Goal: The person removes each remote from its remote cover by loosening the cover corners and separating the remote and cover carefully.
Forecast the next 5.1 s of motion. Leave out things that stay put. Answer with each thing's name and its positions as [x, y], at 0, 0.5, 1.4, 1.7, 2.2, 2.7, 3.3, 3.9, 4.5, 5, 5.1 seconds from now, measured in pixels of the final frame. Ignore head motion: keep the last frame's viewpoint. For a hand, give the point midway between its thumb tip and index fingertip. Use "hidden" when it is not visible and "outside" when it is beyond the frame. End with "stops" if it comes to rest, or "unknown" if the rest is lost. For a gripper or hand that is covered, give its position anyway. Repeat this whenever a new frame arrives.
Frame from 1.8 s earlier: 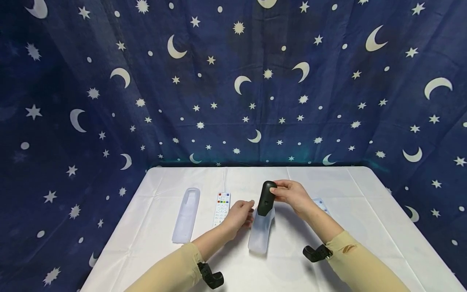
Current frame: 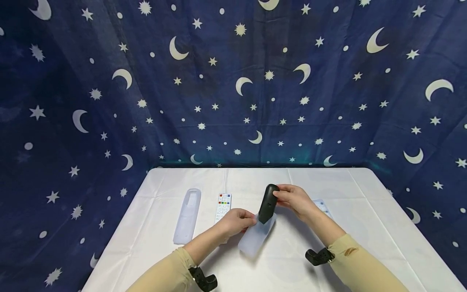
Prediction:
black remote control: [268, 204] [270, 205] [270, 208] [271, 207] [286, 193] [287, 197] [275, 208] [275, 219] stops
short translucent remote cover: [256, 236] [256, 238] [250, 233] [249, 231] [244, 227] [242, 223] [244, 218] [245, 218] [250, 221] stops
left hand: [259, 223] [259, 224] [256, 225] [255, 223] [249, 220] [247, 215] [246, 210] [246, 208] [250, 211] stops
right hand: [276, 191] [276, 196] [280, 198] [282, 196] [303, 184] [299, 188] [280, 208] [279, 227] [279, 235] stops

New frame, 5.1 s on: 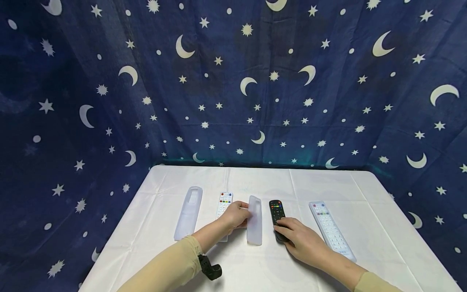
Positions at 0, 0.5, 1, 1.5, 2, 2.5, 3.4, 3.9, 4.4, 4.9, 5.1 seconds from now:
white remote control: [331, 230] [331, 230] [331, 230] [331, 230] [331, 230] [331, 230] [331, 230] [331, 230] [331, 233] [326, 221] [320, 216]
long translucent remote cover: [331, 231] [331, 231] [331, 231] [331, 231] [331, 231] [331, 231] [331, 231] [331, 231] [331, 235] [327, 223] [320, 218]
left hand: [253, 213] [251, 215] [252, 215] [253, 209] [263, 209] [286, 212] [313, 220] [326, 228] [328, 231] [322, 217] [319, 211]
right hand: [281, 236] [281, 237] [282, 237] [283, 233] [299, 217] [317, 210] [333, 208] [339, 218] [340, 227] [333, 217] [328, 212]

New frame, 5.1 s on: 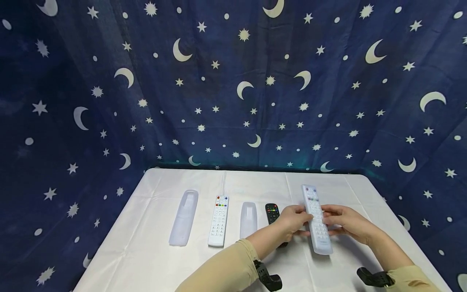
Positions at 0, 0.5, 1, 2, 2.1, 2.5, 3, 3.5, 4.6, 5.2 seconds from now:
white remote control: [317, 219] [306, 207] [306, 200] [306, 198] [307, 199] [310, 204] [311, 214] [307, 215] [313, 206] [314, 208]
long translucent remote cover: [317, 221] [305, 210] [304, 203] [306, 204] [307, 205] [313, 209] [313, 219] [303, 216] [304, 209] [305, 210]
left hand: [314, 214] [304, 206] [303, 202] [303, 206] [304, 207] [307, 213] [306, 211] [299, 204] [300, 185] [303, 187]
right hand: [323, 214] [314, 205] [312, 201] [316, 204] [318, 205] [317, 209] [315, 209] [311, 205] [312, 203] [318, 185]

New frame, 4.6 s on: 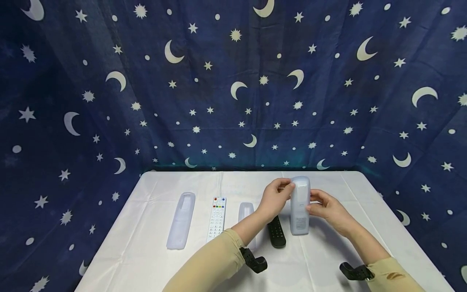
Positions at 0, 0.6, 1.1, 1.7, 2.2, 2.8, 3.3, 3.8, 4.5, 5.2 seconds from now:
left hand: [296, 184] [299, 185] [299, 187] [299, 188] [298, 188] [297, 189] [298, 193] [299, 196] [298, 196] [297, 200]
right hand: [308, 201] [313, 183] [312, 184] [315, 185] [314, 185] [314, 185] [314, 193] [315, 190] [317, 198] [316, 201]

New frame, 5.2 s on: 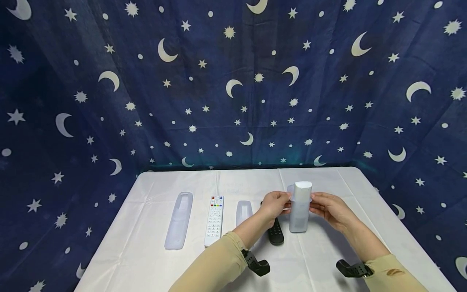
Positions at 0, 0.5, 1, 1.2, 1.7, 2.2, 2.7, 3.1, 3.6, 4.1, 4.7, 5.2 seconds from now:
left hand: [294, 198] [294, 200] [295, 201] [295, 201] [294, 203] [293, 203] [297, 193] [295, 198] [296, 203] [295, 206] [294, 199] [302, 207]
right hand: [312, 197] [313, 199] [314, 200] [313, 202] [312, 204] [311, 205] [313, 202] [312, 203] [315, 209] [314, 212] [312, 207] [321, 195]

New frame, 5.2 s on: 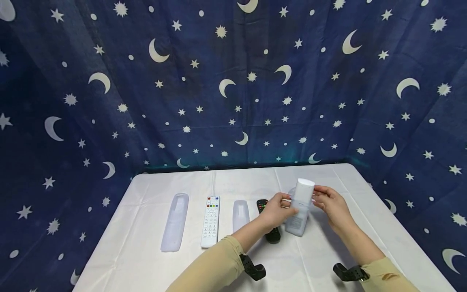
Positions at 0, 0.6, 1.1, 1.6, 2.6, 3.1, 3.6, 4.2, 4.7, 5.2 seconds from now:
white remote control: [300, 207] [301, 204] [301, 198] [298, 199] [300, 197] [301, 197] [304, 197] [302, 200] [298, 202] [297, 201]
left hand: [297, 204] [297, 201] [295, 220] [292, 227] [294, 233] [296, 235] [301, 234] [296, 200] [292, 196] [286, 206]
right hand: [315, 192] [310, 183] [311, 177] [307, 177] [307, 174] [307, 173] [310, 174] [307, 177] [304, 180] [304, 179]

